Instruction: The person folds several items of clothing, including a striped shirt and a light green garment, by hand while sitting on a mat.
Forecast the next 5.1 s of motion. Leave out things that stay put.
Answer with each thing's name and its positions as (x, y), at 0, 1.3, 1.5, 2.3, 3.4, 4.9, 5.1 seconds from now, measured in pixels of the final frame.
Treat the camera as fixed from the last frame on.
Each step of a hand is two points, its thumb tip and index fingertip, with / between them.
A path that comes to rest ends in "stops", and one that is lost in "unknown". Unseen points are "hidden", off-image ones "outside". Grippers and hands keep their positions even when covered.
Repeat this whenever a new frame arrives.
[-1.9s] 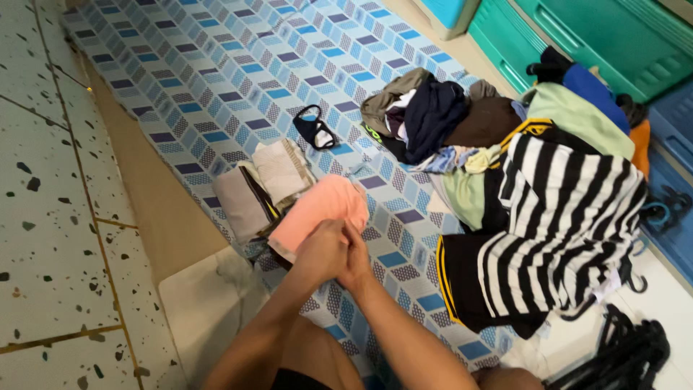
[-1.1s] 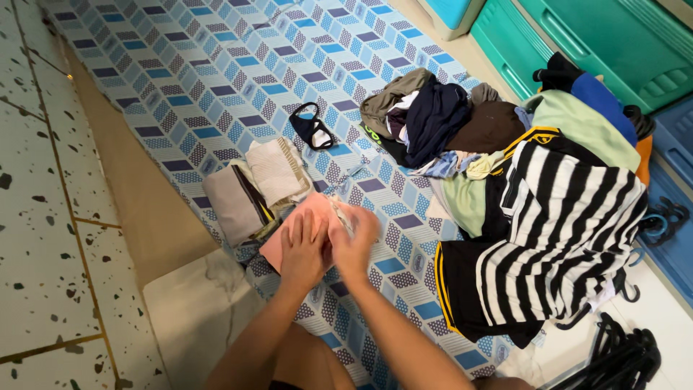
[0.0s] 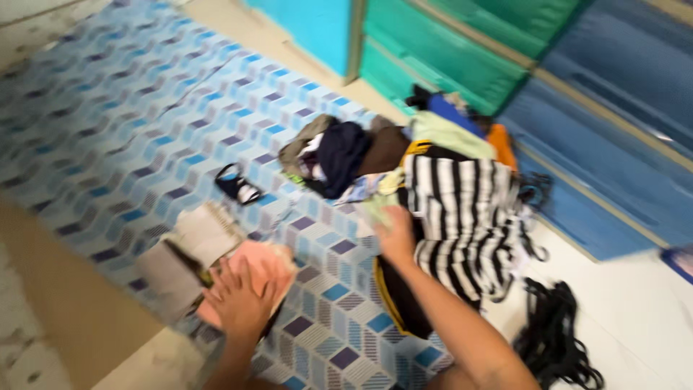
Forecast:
folded pink garment: (251, 282) (230, 274) stops
black and white striped garment: (463, 222) (479, 234) (470, 234) (483, 384) outside outside outside
blue plastic hanger: hidden hidden (461, 261) (483, 313) (677, 287) (598, 354) (587, 371)
left hand: (273, 280)/(241, 257) (414, 290)/(406, 262) (433, 256)/(414, 248) (453, 231)/(414, 233) (470, 280)/(454, 257) (541, 382)/(526, 347) (500, 346)/(496, 328)
right hand: (379, 227)/(386, 213) (504, 243)/(503, 238) (440, 303)/(429, 289) (481, 321)/(476, 305) (676, 328)/(658, 310) (584, 376)/(580, 367) (588, 387)/(582, 384)

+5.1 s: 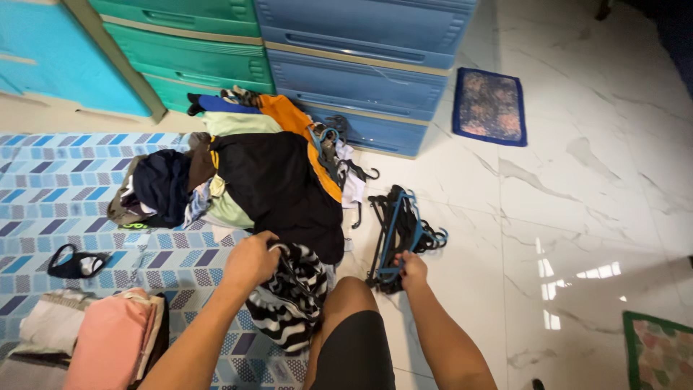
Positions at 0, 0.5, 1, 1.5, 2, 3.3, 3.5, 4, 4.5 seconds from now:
black and white striped garment: (290, 295) (286, 283) (239, 278) (223, 272) (189, 283) (211, 255) (209, 116) (245, 267) (217, 264)
blue plastic hanger: (398, 236) (377, 255) stops
left hand: (276, 251)/(274, 241) (274, 241)/(263, 243) (141, 243)/(155, 254) (123, 313)/(124, 302) (123, 259)/(131, 258) (95, 278)/(89, 281) (47, 116)/outside (160, 230)/(162, 213) (95, 260)/(108, 240)
right hand: (404, 247)/(400, 247) (353, 233)/(357, 225) (302, 228)/(292, 217) (282, 191)/(266, 181) (231, 240)/(230, 232) (290, 169)/(289, 163) (293, 63)/(287, 54) (336, 180)/(327, 177) (303, 175)/(291, 185)

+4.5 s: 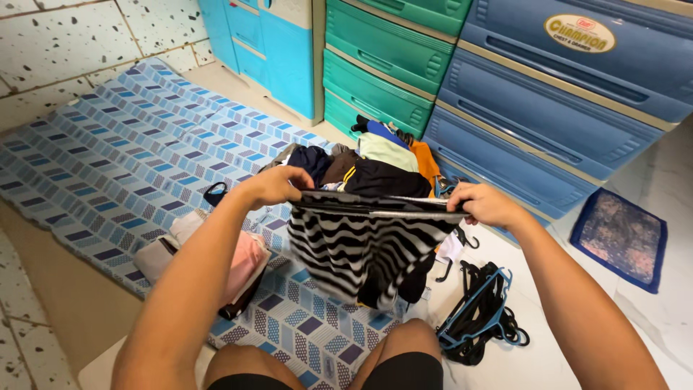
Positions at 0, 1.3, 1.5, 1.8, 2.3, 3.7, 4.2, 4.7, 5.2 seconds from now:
black and white striped garment: (368, 244) (355, 239) (360, 239) (351, 247) (353, 228) (332, 215) (319, 214) (327, 225) (356, 191)
left hand: (298, 199)/(310, 190) (380, 199)/(384, 199) (379, 188)/(392, 191) (330, 157)/(345, 165) (279, 180)/(263, 159) (323, 175)/(321, 167) (339, 161)/(340, 152) (262, 197)/(259, 188) (285, 201)/(289, 190)
right hand: (463, 208)/(450, 212) (368, 258)/(356, 243) (348, 251)/(332, 241) (372, 236)/(351, 222) (417, 210)/(426, 200) (407, 228)/(393, 223) (347, 250)/(337, 234) (407, 234)/(410, 229) (435, 202)/(424, 191)

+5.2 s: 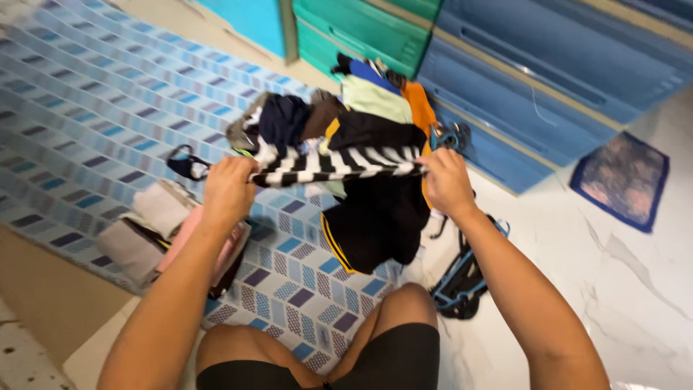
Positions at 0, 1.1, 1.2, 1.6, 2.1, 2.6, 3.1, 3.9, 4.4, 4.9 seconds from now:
black and white striped garment: (338, 166) (341, 227) stops
left hand: (250, 183)/(253, 169) (356, 241)/(352, 240) (354, 242)/(349, 237) (344, 244)/(338, 238) (278, 237)/(271, 240) (279, 237)/(273, 238) (281, 239)/(286, 237) (274, 222)/(280, 226) (298, 213)/(280, 212) (286, 234)/(288, 227)
right hand: (433, 174)/(420, 161) (394, 240)/(395, 232) (392, 241)/(394, 231) (389, 233)/(396, 219) (351, 259)/(349, 243) (349, 258)/(348, 240) (274, 209)/(289, 195) (289, 217)/(290, 200) (372, 230)/(375, 211) (389, 242)/(389, 236)

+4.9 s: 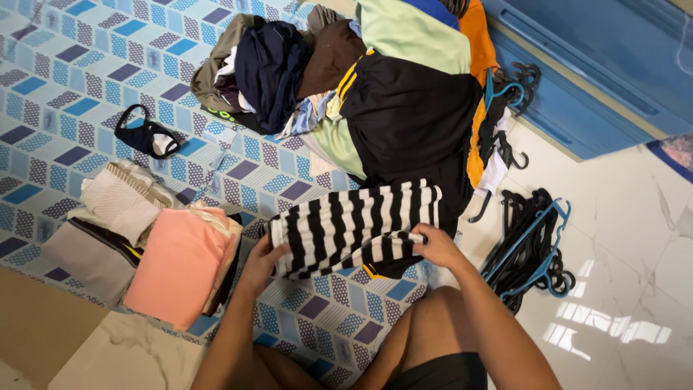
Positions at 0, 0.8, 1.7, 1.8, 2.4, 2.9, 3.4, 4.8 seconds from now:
black and white striped garment: (355, 227) (343, 229) (340, 233) (337, 233) (346, 231) stops
left hand: (286, 247)/(287, 233) (285, 263)/(281, 257) (269, 247)/(251, 224) (270, 255)/(250, 231) (274, 264)/(267, 245) (288, 266)/(274, 226) (292, 254)/(285, 231) (280, 255)/(249, 249)
right hand: (413, 245)/(413, 235) (415, 225)/(409, 215) (409, 209)/(413, 200) (381, 223)/(380, 211) (301, 224)/(297, 205) (300, 268)/(298, 250) (362, 279)/(350, 259) (343, 274)/(339, 251)

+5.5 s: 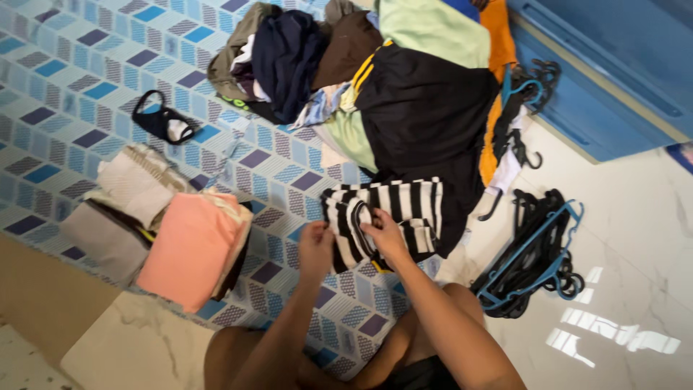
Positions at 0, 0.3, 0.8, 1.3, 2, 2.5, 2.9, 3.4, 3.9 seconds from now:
black and white striped garment: (383, 222) (378, 222) (356, 225) (358, 221) (357, 226) (358, 226) (330, 222) stops
left hand: (334, 231)/(331, 225) (332, 225)/(329, 224) (300, 246)/(296, 249) (307, 257)/(304, 261) (346, 258)/(327, 222) (360, 269)/(347, 233) (299, 216)/(314, 222) (315, 226)/(319, 234) (341, 222)/(336, 218)
right hand: (363, 220)/(366, 210) (362, 229)/(371, 212) (329, 206)/(335, 188) (310, 180)/(313, 179) (395, 231)/(420, 214) (392, 241)/(406, 212) (308, 263)/(315, 228) (325, 262)/(323, 241) (361, 238)/(355, 224)

